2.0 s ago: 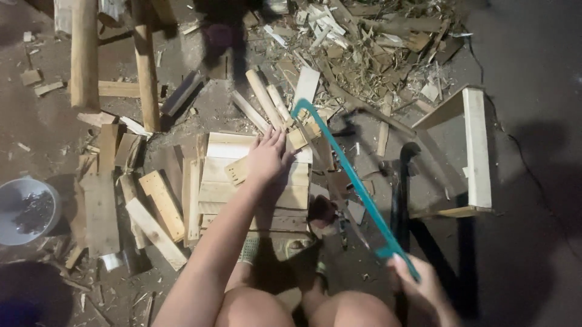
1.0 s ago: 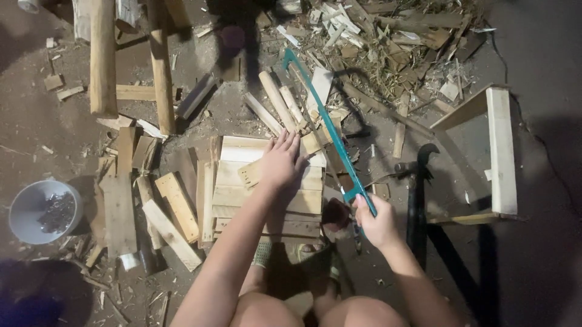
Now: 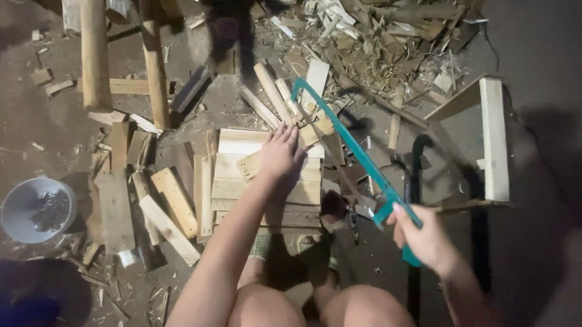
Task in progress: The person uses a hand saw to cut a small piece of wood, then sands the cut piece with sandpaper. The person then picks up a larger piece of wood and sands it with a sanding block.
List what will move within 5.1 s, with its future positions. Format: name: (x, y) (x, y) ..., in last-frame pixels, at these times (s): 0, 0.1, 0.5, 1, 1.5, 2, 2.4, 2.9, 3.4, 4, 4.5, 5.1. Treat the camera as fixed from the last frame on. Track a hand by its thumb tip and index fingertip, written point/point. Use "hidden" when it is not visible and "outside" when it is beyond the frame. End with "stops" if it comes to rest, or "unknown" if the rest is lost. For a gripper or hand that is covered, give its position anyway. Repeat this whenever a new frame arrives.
teal hacksaw: (353, 159) (353, 152) (319, 119) (314, 112) (296, 113) (321, 147) (293, 112) (309, 132) (335, 139) (298, 116) (301, 127) (330, 134)
small flat wooden slat: (286, 147) (285, 147) (284, 146) (279, 141) (264, 145) (264, 147) (263, 146) (262, 146) (263, 145) (262, 146) (258, 147) (264, 142)
left hand: (306, 147)/(295, 127) (308, 149)/(295, 127) (304, 148)/(294, 126) (298, 145)/(287, 125) (284, 144)/(269, 125) stops
right hand: (397, 209)/(390, 226) (398, 190)/(392, 215) (340, 142)/(342, 159) (346, 156)/(342, 173) (331, 159)/(328, 176) (362, 181)/(359, 208) (320, 135)/(320, 155) (345, 185)/(342, 202) (367, 146)/(368, 174) (329, 143)/(325, 162) (332, 185)/(329, 201) (362, 143)/(358, 170)

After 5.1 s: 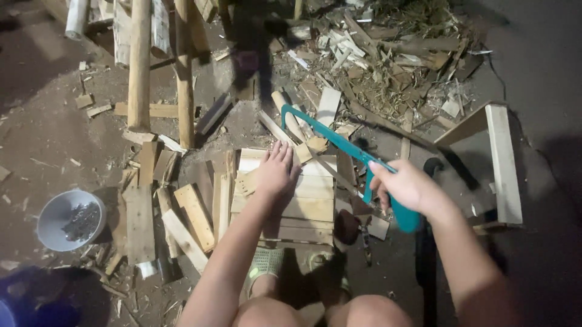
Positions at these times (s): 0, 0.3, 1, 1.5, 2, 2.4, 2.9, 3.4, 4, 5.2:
teal hacksaw: (346, 156) (313, 135) (330, 163) (332, 152) (313, 132) (336, 155) (341, 151) (326, 133) (329, 139) (361, 156)
small flat wooden slat: (282, 164) (282, 163) (282, 167) (287, 169) (281, 172) (297, 198) (297, 185) (286, 166) (287, 163) (289, 162)
left hand: (302, 167)/(291, 148) (305, 166)/(293, 146) (304, 166)/(292, 149) (306, 170)/(295, 151) (303, 175)/(294, 150) (315, 208)/(317, 180) (315, 192)/(317, 173) (298, 160)/(300, 157) (295, 155)/(299, 153) (301, 158)/(300, 153)
right hand: (377, 165)/(373, 191) (326, 153)/(328, 171) (365, 205)/(359, 224) (361, 169)/(360, 191) (344, 192)/(340, 204) (368, 233)/(361, 236) (367, 223)/(359, 227) (351, 179)/(344, 195) (355, 194)/(347, 210) (387, 158)/(391, 186)

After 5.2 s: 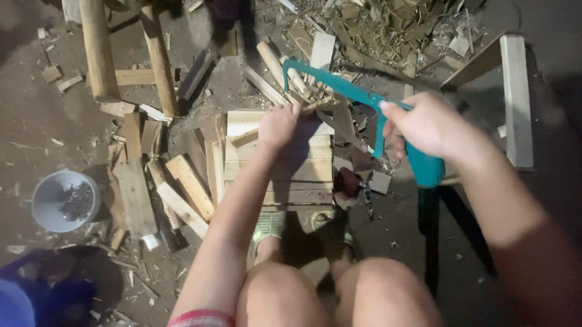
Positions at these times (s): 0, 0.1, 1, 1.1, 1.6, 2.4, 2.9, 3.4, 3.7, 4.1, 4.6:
teal hacksaw: (356, 107) (355, 105) (326, 108) (323, 104) (322, 116) (312, 85) (312, 83) (330, 85) (338, 93) (349, 79) (362, 81)
small flat wooden slat: (280, 121) (278, 121) (279, 130) (278, 131) (281, 154) (274, 117) (271, 115) (272, 115) (265, 119) stops
left hand: (293, 115)/(291, 110) (286, 115)/(289, 111) (289, 127)/(289, 123) (296, 127)/(288, 123) (296, 145)/(297, 142) (284, 109)/(286, 107) (282, 105)/(284, 103) (282, 108)/(283, 106) (284, 109)/(286, 105) (284, 107)/(287, 104) (305, 112)/(286, 112)
right hand: (386, 107)/(391, 139) (388, 105)/(386, 137) (351, 153)/(345, 172) (349, 156)/(344, 175) (359, 184)/(351, 197) (338, 130)/(334, 148) (336, 130)/(332, 150) (364, 114)/(356, 134) (377, 118)/(366, 136) (376, 124)/(364, 141) (381, 139)/(369, 153)

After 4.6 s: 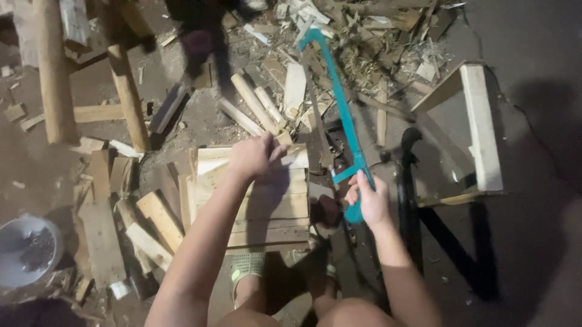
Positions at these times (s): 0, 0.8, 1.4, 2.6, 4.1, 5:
teal hacksaw: (338, 116) (338, 119) (337, 117) (326, 142) (340, 166) (342, 172)
small flat wooden slat: (249, 159) (281, 169) stops
left hand: (285, 149)/(267, 148) (310, 158)/(300, 137) (306, 165)/(296, 141) stops
right hand: (360, 172)/(350, 186) (358, 180)/(350, 193) (361, 186)/(352, 198) (364, 214)/(363, 227) (380, 243)/(381, 260) (393, 254)/(390, 261)

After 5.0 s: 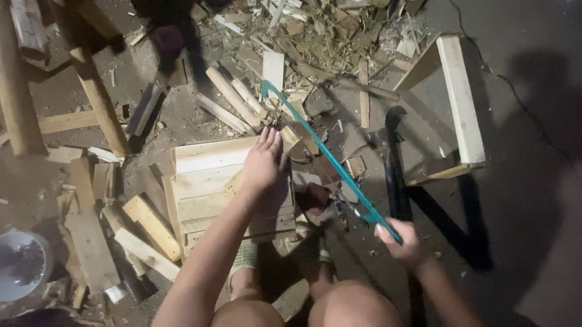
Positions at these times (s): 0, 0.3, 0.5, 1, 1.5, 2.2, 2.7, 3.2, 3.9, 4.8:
teal hacksaw: (324, 156) (290, 115) (297, 123) (312, 134) (332, 154) (300, 115) (328, 146) (303, 122) (335, 160) (334, 118)
right hand: (380, 231)/(378, 238) (333, 171)/(336, 186) (341, 185)/(346, 201) (358, 189)/(361, 208) (378, 217)/(380, 232) (337, 179)/(342, 193) (380, 209)/(382, 228) (339, 173)/(352, 192) (378, 228)/(391, 244) (357, 187)/(357, 200)

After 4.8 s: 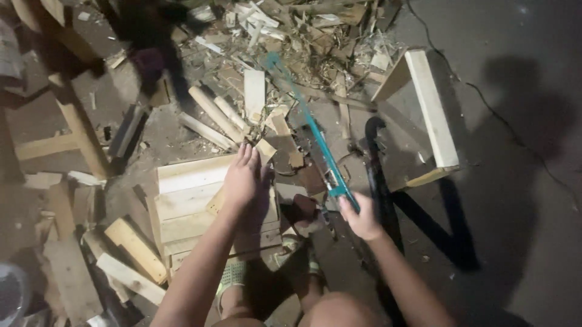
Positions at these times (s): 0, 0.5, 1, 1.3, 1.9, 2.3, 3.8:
teal hacksaw: (313, 134) (312, 162) (308, 157) (307, 146) stops
small flat wooden slat: (242, 177) (232, 177) (248, 190) (254, 195) (259, 198) (262, 204) (258, 209)
left hand: (269, 168)/(256, 149) (251, 170)/(251, 155) (263, 181)/(264, 172) (270, 190)/(271, 178) (268, 199)/(275, 184) (276, 201)/(280, 189) (278, 195)/(276, 191)
right hand: (340, 198)/(342, 211) (326, 214)/(335, 214) (318, 207)/(328, 197) (296, 178)/(303, 163) (299, 179)/(299, 176) (299, 182)/(299, 179) (301, 180)/(294, 186)

